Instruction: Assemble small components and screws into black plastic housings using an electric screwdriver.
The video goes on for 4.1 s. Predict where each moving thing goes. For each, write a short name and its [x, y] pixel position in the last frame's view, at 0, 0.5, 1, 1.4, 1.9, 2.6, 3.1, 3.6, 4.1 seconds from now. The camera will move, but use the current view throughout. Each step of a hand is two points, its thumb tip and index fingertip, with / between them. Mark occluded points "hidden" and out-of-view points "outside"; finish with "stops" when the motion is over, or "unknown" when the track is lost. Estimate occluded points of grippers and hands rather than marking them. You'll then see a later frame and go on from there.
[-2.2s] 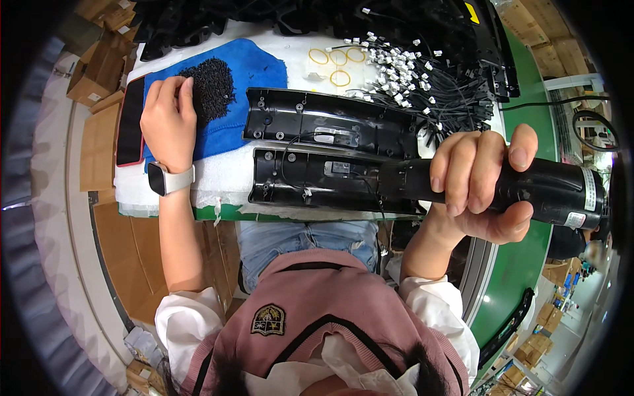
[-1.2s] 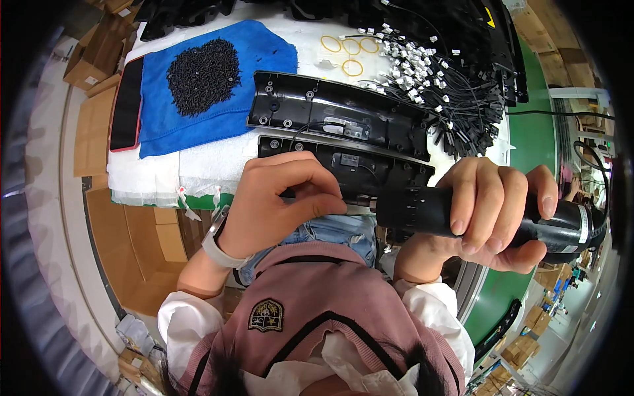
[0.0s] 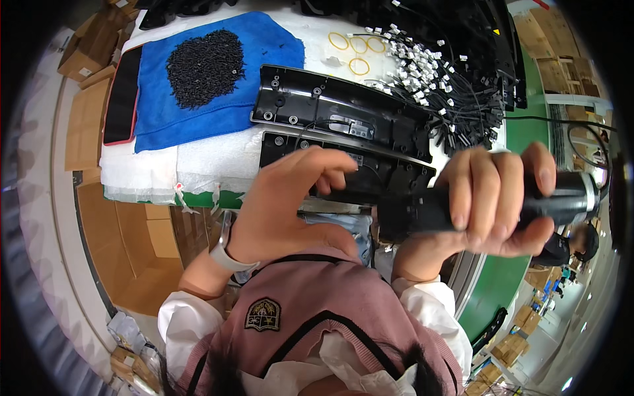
black electric screwdriver: [480, 208] [479, 165] [480, 166] [484, 166] [477, 134] [518, 228] [504, 210] [488, 157] [484, 138]
black plastic housing: [349, 168] [349, 168] [349, 168] [349, 168] [349, 168] [351, 141] [355, 116] [351, 143] [242, 94]
black plastic housing: [345, 112] [345, 112] [345, 112] [345, 112] [345, 112] [345, 112] [345, 101] [343, 115] [213, 60]
left hand: [353, 222]/[339, 194] [323, 206]/[328, 177] [321, 205]/[328, 177] [323, 197]/[324, 184] [324, 202]/[326, 182] [327, 179]/[331, 164] [323, 153]/[328, 123] [301, 145]/[329, 102] [182, 197]/[158, 164]
right hand: [546, 241]/[552, 174] [463, 164]/[463, 99] [450, 167]/[456, 94] [446, 160]/[453, 91] [379, 130]/[399, 94] [550, 253]/[554, 214] [526, 215]/[528, 183] [495, 159]/[512, 154] [460, 130]/[472, 117]

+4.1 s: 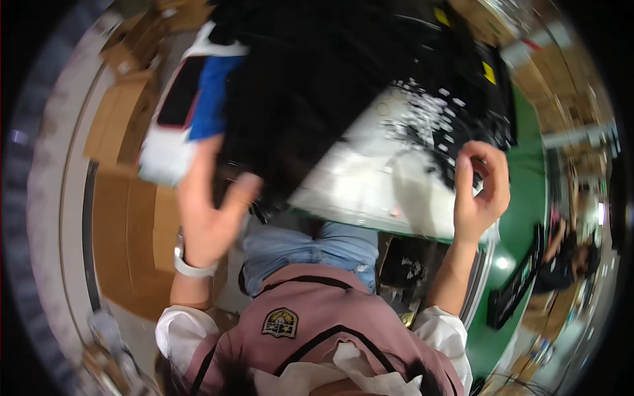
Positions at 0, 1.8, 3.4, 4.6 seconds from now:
black plastic housing: [302, 114] [198, 231] hidden hidden
black plastic housing: [277, 84] [198, 212] hidden hidden
left hand: [235, 182]/[222, 149] [208, 237]/[209, 237] [332, 146]/[335, 146] [319, 206]/[332, 189]
right hand: [457, 159]/[465, 147] [206, 210]/[196, 203] [461, 43]/[473, 51] [412, 195]/[419, 194]

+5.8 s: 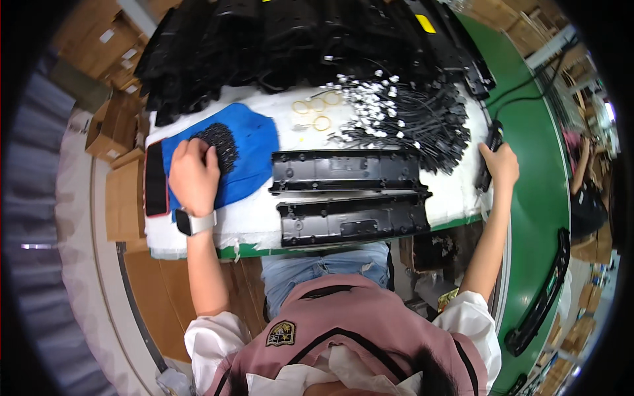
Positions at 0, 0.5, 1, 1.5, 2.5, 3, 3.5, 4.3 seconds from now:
black electric screwdriver: [490, 156] [522, 174] [508, 238] [493, 242] [503, 266] [497, 260] [491, 260] [456, 287]
left hand: [210, 149]/[205, 152] [198, 140]/[196, 139] [344, 221]/[344, 218] [365, 241]/[365, 234] [434, 7]/outside [399, 34]/[393, 18] [411, 94]/[442, 90] [356, 233]/[359, 227]
right hand: [483, 146]/[500, 153] [532, 170]/[520, 143] [548, 269]/[559, 217] [525, 279]/[535, 234] [523, 288]/[532, 259] [515, 280]/[522, 248] [509, 286]/[519, 252] [453, 335]/[475, 305]

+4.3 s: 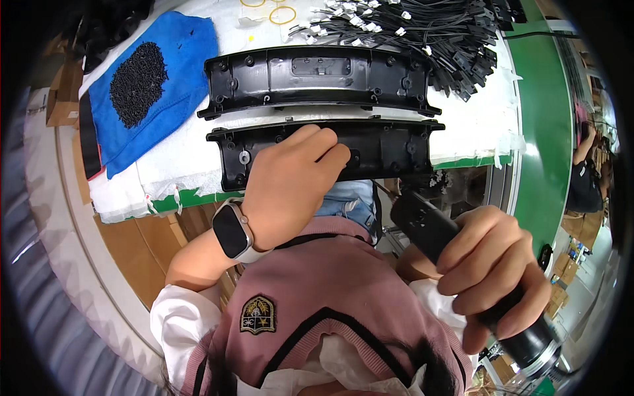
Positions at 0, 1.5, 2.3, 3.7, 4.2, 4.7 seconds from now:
black electric screwdriver: [475, 277] [423, 278] [487, 267] [480, 235] [500, 233] [487, 240]
black cable module with white connector: [353, 158] [348, 159] [294, 176] stops
left hand: [335, 167]/[340, 158] [345, 159]/[338, 156] [135, 73]/[129, 79] [234, 100]/[287, 93] [272, 153]/[284, 143] [286, 180]/[292, 161]
right hand: [462, 356]/[503, 329] [369, 313]/[412, 284] [468, 330]/[496, 291] [522, 366]/[592, 274] [539, 353]/[591, 293] [528, 352]/[582, 281]

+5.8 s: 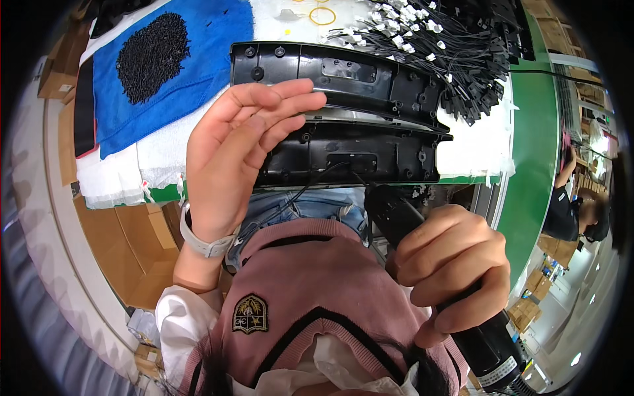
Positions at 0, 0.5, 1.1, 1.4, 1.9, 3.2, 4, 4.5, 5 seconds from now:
black electric screwdriver: [448, 279] [427, 283] [493, 237] [499, 220] [504, 240] [514, 245] [510, 257] [546, 225] [550, 27]
left hand: [257, 100]/[280, 92] [251, 105]/[274, 108] [307, 131]/[308, 126] [330, 187]/[328, 181] [337, 196]/[336, 188] unknown
right hand: [416, 342]/[441, 318] [389, 328]/[414, 308] [507, 314]/[534, 262] [553, 279]/[565, 236] [545, 289]/[558, 246] [508, 275]/[525, 247] [501, 289]/[525, 259] [552, 285]/[573, 235] unknown

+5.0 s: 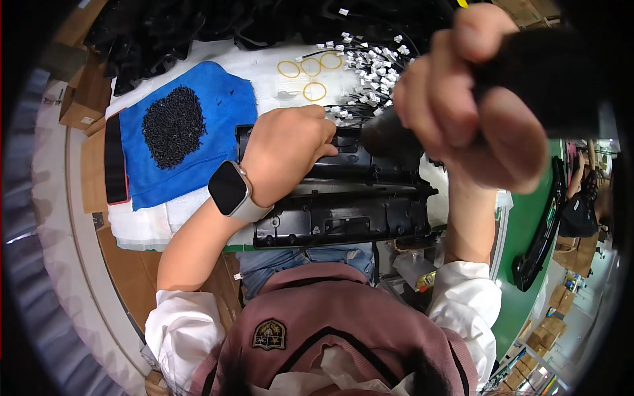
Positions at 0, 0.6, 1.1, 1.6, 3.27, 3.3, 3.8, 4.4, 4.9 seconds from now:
black electric screwdriver: [485, 104] [414, 67] [411, 60] [467, 57] [464, 89] [464, 89] [454, 82] [441, 81] [408, 54]
left hand: [328, 149]/[318, 142] [318, 152]/[316, 144] [321, 147]/[318, 144] [200, 106]/[196, 102] [293, 160]/[291, 150] [292, 160]/[290, 150] [298, 163]/[290, 152] [291, 166]/[291, 157] [315, 207]/[308, 174]
right hand: [479, 108]/[449, 36] [359, 52]/[378, 30] [323, 87]/[331, 62] [399, 74]/[373, 13] [570, 78]/outside [569, 79]/outside [541, 58]/outside [521, 36]/outside [313, 79]/[323, 35]

